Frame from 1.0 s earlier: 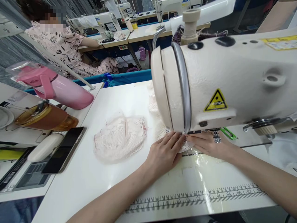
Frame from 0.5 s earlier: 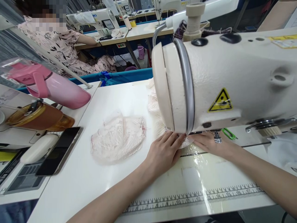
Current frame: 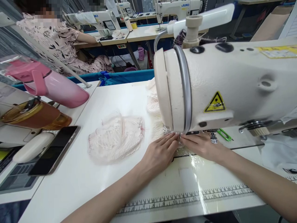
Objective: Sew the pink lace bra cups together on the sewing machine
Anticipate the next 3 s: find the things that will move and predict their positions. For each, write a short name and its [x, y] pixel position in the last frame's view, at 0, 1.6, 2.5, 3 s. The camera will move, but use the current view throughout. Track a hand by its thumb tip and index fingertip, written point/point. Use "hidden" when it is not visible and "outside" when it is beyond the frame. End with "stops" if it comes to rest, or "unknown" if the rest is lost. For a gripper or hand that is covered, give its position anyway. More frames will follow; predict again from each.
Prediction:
left hand: [176, 145]/[179, 144] [175, 149]/[179, 137] [178, 149]/[183, 137] [171, 146]/[178, 139]

